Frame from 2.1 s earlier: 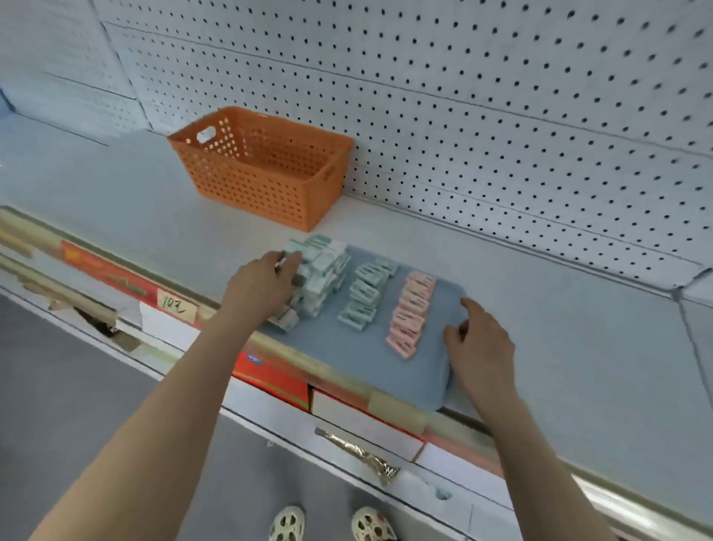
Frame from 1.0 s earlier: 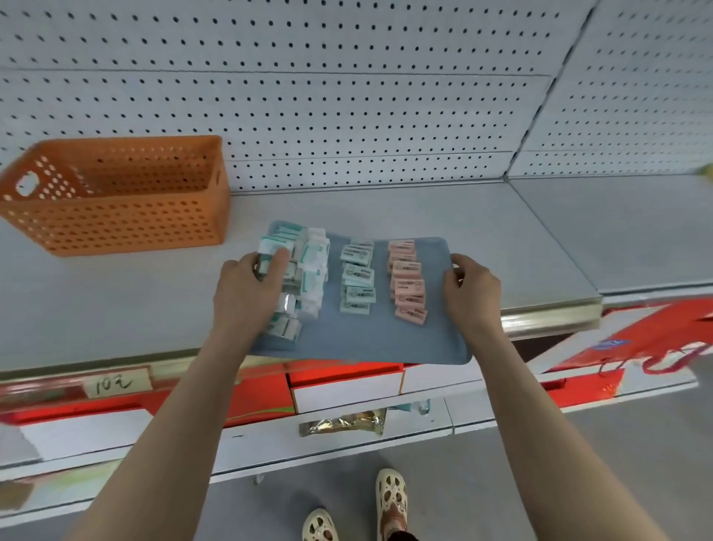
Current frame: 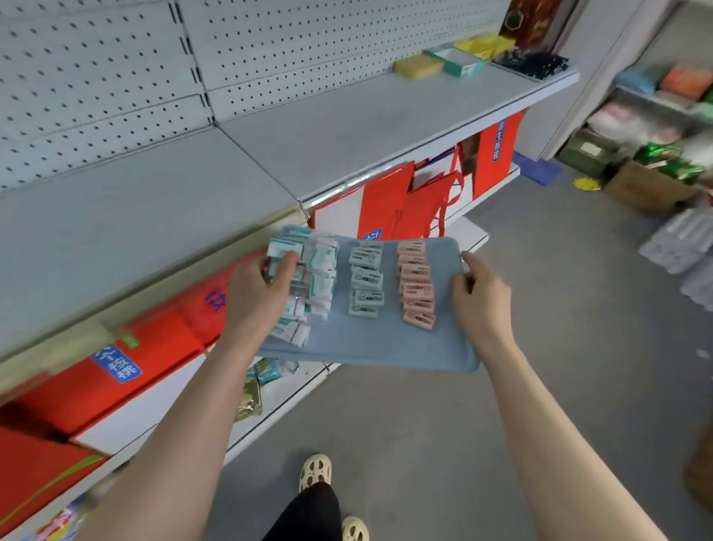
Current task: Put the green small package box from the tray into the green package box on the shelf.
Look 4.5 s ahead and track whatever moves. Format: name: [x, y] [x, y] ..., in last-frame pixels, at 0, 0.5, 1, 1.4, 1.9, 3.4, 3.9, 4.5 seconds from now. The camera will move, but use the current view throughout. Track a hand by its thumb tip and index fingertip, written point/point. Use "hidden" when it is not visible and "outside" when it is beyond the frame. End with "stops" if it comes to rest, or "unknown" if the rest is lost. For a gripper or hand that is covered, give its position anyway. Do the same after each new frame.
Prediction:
blue plastic tray: [370, 301] [457, 229] [521, 163] [549, 116] [550, 72] [489, 94] stops
small green and white box: hidden hidden hidden hidden hidden hidden [472, 69] [462, 49]
small green and white box: hidden hidden hidden hidden hidden hidden [474, 71] [464, 42]
left hand: [292, 254]/[293, 271] [415, 168]/[406, 181] [491, 112]/[477, 122] [523, 71]/[509, 84] [524, 38]/[518, 47] [468, 80]/[459, 98] [472, 76]/[460, 74] [461, 45]/[454, 49]
right hand: [467, 279]/[458, 253] [541, 229]/[535, 212] [595, 160]/[591, 149] [610, 108]/[608, 100] [598, 63]/[596, 56] [509, 69]/[504, 70] [479, 64]/[479, 62] [472, 43]/[462, 37]

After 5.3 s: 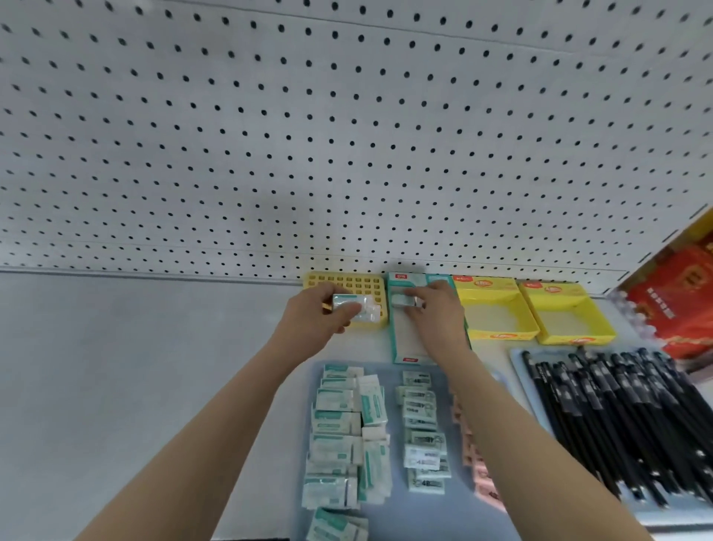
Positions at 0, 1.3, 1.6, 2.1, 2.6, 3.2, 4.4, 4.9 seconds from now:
small green and white box: [353, 306] [386, 311] [418, 326] [409, 328] stops
small green and white box: hidden hidden hidden [373, 400] [360, 394] [428, 323] hidden [406, 339]
small green and white box: hidden hidden hidden [344, 387] [329, 364] [357, 339] [392, 331] [415, 344]
small green and white box: hidden hidden hidden hidden hidden [336, 371] [375, 350] [377, 350]
left hand: [356, 302]/[350, 297] [382, 310]/[382, 303] [369, 330]/[373, 319] [375, 403]/[376, 373] [343, 380]/[344, 357] [347, 344]/[346, 339] [377, 326]/[379, 320] [377, 338]/[386, 330]
right hand: [411, 303]/[411, 289] [403, 298]/[401, 300] [434, 325]/[431, 321] [416, 325]/[415, 311] [368, 402]/[366, 376] [439, 319]/[438, 309] [414, 324]/[410, 322] [440, 342]/[430, 342]

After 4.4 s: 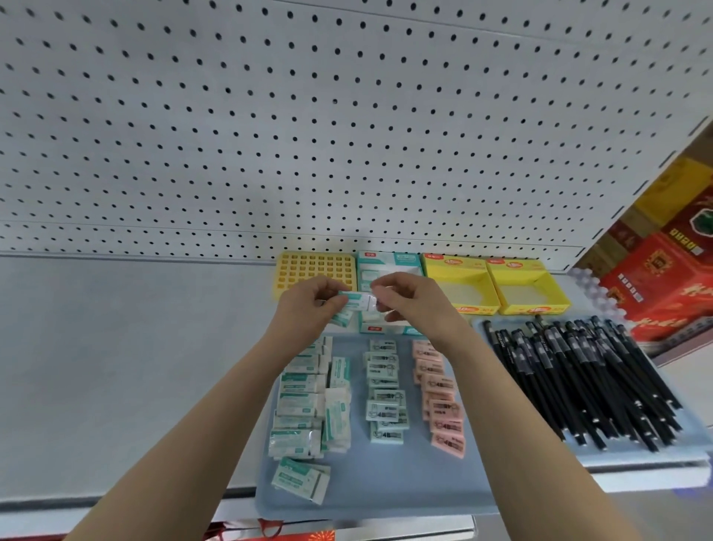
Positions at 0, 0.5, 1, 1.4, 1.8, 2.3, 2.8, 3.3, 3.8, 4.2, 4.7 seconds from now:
small green and white box: [358, 301] [382, 315] [373, 317] [390, 317] [373, 318] [374, 314] [373, 317] stops
small green and white box: [341, 318] [344, 319] [351, 331] [351, 329] [351, 330] [349, 330] [349, 329] [346, 318] [402, 273] [414, 261] [402, 271]
left hand: [342, 296]/[344, 290] [343, 307]/[352, 300] [349, 320]/[363, 302] [346, 321]/[364, 302] [347, 324]/[365, 303] [345, 324]/[363, 303] [346, 325]/[364, 303] [343, 316]/[358, 293] [350, 278]/[366, 269] [367, 295]/[375, 291] [368, 300]/[374, 299]
right hand: [377, 293]/[373, 292] [404, 311]/[395, 312] [385, 319]/[379, 316] [405, 309]/[401, 309] [386, 319]/[380, 314] [386, 313]/[382, 307] [384, 318]/[384, 313] [382, 311]/[380, 319] [414, 269]/[416, 261] [420, 266]/[416, 256] [410, 276]/[401, 260]

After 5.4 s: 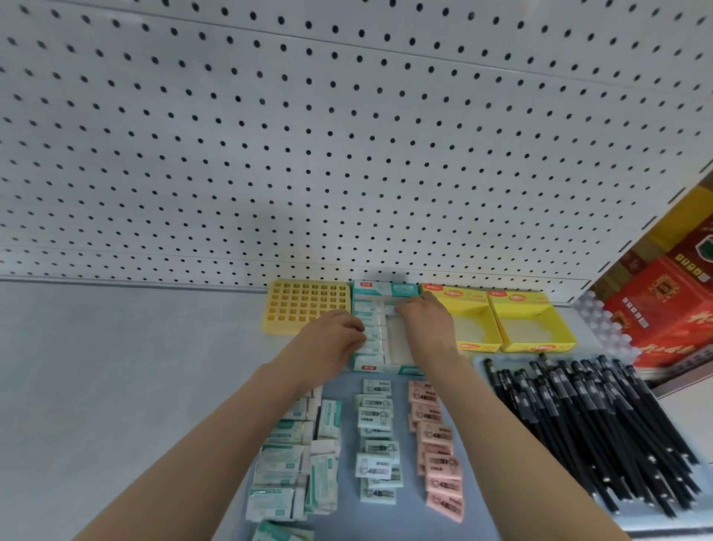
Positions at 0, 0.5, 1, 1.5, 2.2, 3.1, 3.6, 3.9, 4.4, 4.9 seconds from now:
bunch of small green and white boxes: hidden [296, 398] [298, 395] [302, 391] [289, 369] [257, 356] [273, 351] [273, 348] [311, 324] [326, 318]
small green and white box: hidden hidden hidden hidden [287, 423] [279, 432] [284, 418] [294, 406] [405, 311] [394, 316]
left hand: [362, 339]/[366, 333] [297, 380]/[303, 363] [305, 409]/[299, 371] [308, 410]/[300, 380] [292, 382]/[299, 360] [262, 359]/[261, 337] [275, 356]/[275, 331] [275, 352]/[274, 328] [314, 330]/[311, 309] [327, 325]/[326, 303]
right hand: [416, 324]/[402, 317] [365, 348]/[352, 338] [320, 409]/[321, 389] [321, 417]/[322, 389] [323, 381]/[313, 376] [265, 449]/[277, 420] [284, 441]/[269, 408] [290, 419]/[282, 392] [407, 315]/[399, 307] [402, 320]/[396, 315]

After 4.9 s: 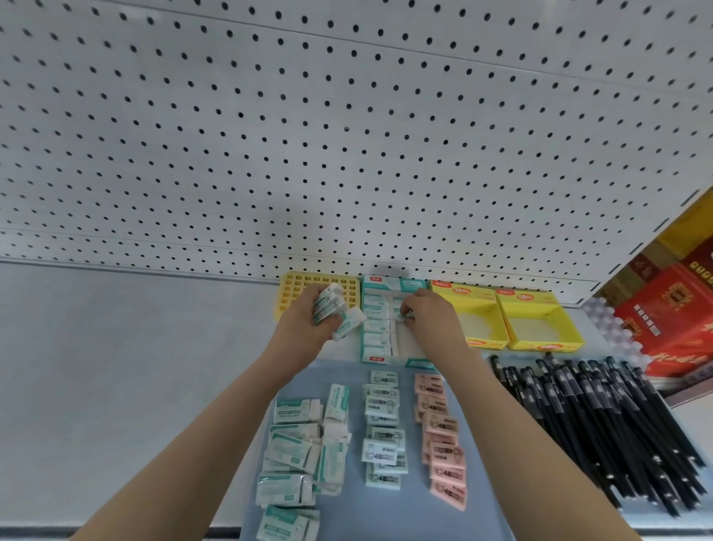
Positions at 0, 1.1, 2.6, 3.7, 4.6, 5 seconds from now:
bunch of small green and white boxes: [336, 309] [355, 307] [371, 316] [377, 327] [388, 306] hidden
left hand: [338, 316]/[337, 294] [364, 319]/[363, 301] [382, 330]/[375, 313] [363, 330]/[370, 318] [354, 336]/[366, 326] [323, 371]/[331, 360]
right hand: [410, 315]/[404, 310] [416, 327]/[409, 314] [391, 312]/[386, 310] [390, 317]/[386, 314] [389, 300]/[390, 300] [395, 338]/[386, 329]

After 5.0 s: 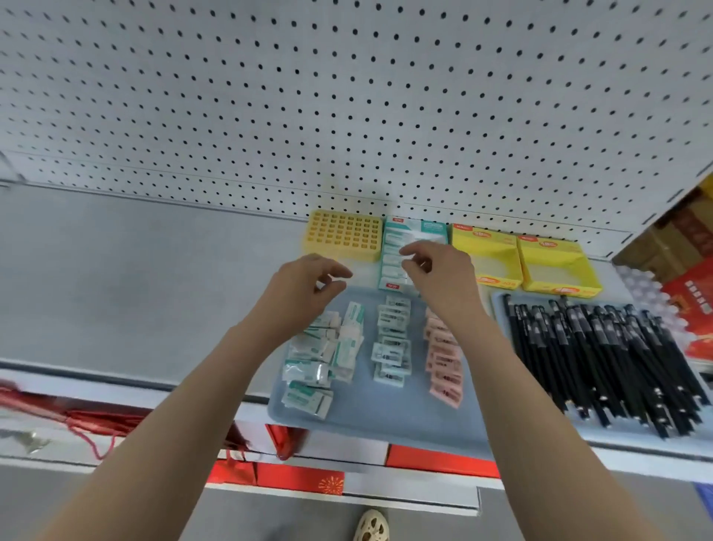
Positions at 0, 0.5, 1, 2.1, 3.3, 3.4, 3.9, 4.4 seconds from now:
bunch of small green and white boxes: [323, 321] [320, 340] [318, 350] [344, 243] [366, 234] [366, 234] [381, 233] [367, 231]
small green and white box: hidden [351, 321] [338, 324] [400, 250] [427, 240] [426, 240] [418, 232] [422, 237]
left hand: [341, 282]/[349, 275] [315, 366]/[325, 331] [318, 367]/[318, 334] [349, 238]/[341, 236] [367, 240]/[370, 228] [365, 239]/[370, 227] [382, 236]/[377, 228] [374, 229]/[376, 227]
right hand: [408, 262]/[401, 255] [337, 328]/[352, 305] [317, 331]/[334, 316] [410, 253]/[407, 243] [437, 235]/[439, 230] [432, 241]/[436, 234] [421, 221]/[416, 231] [440, 235]/[443, 229]

